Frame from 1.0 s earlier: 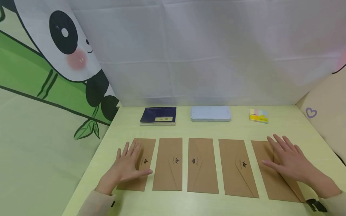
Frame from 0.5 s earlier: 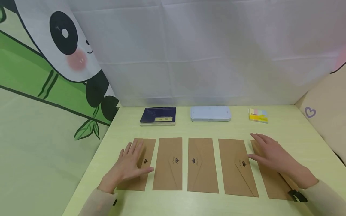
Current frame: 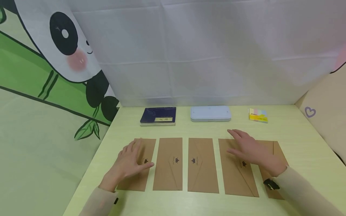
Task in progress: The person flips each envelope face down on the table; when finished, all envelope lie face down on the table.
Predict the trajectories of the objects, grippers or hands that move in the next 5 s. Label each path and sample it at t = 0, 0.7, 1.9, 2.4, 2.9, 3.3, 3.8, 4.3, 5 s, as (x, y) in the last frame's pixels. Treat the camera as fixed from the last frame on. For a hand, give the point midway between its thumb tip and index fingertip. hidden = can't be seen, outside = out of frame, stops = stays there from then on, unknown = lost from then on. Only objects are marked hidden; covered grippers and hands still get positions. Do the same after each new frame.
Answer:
left hand: (143, 150) (133, 153) (127, 161) stops
right hand: (222, 140) (187, 150) (152, 160) (151, 163) (149, 163) stops

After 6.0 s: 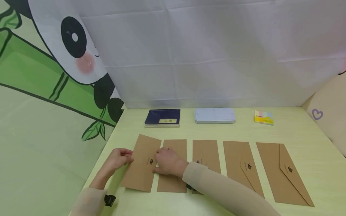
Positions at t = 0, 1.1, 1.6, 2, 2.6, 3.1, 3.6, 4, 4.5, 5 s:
left hand: (129, 156) (135, 150) (139, 149) (143, 151) (142, 152) (140, 151) (136, 154) (135, 154) stops
right hand: (152, 167) (142, 161) (139, 157) (139, 152) (141, 148) (144, 149) (151, 156) (151, 163) stops

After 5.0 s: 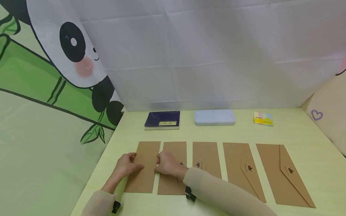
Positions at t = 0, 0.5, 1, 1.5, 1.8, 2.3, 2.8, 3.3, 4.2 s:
left hand: (135, 159) (137, 156) (147, 154) (156, 161) (156, 166) (159, 168) (160, 167) (160, 167) (162, 162)
right hand: (152, 168) (151, 162) (158, 159) (168, 161) (173, 159) (177, 158) (180, 160) (182, 161) (182, 164)

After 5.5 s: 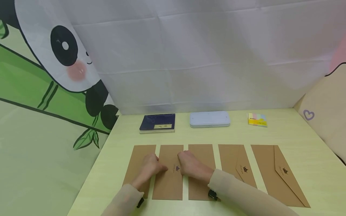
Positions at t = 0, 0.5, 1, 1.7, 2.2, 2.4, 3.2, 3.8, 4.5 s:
left hand: (159, 165) (159, 166) (158, 164) (160, 153) (159, 150) (160, 150) (156, 154) (157, 152) (161, 149)
right hand: (178, 167) (178, 166) (178, 167) (178, 167) (177, 167) (178, 167) (179, 167) (171, 164) (162, 161)

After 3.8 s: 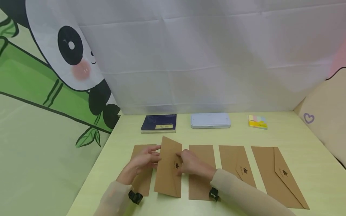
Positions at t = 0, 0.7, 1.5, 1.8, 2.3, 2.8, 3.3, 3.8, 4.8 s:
left hand: (157, 151) (162, 148) (164, 152) (163, 152) (161, 154) (160, 158) (162, 162) (161, 164) (173, 159)
right hand: (172, 164) (163, 160) (162, 155) (164, 154) (170, 155) (174, 160) (177, 169) (178, 170) (192, 169)

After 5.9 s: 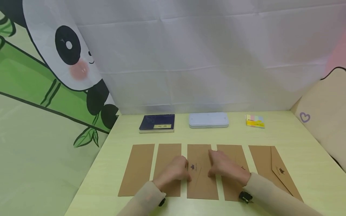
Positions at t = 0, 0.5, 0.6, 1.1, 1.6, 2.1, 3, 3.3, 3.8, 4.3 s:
left hand: (184, 175) (184, 176) (184, 175) (184, 175) (184, 175) (186, 174) (194, 162) (195, 158) (198, 155) (198, 151)
right hand: (204, 167) (205, 164) (204, 163) (205, 163) (205, 163) (205, 161) (204, 152) (203, 150) (202, 156) (199, 156)

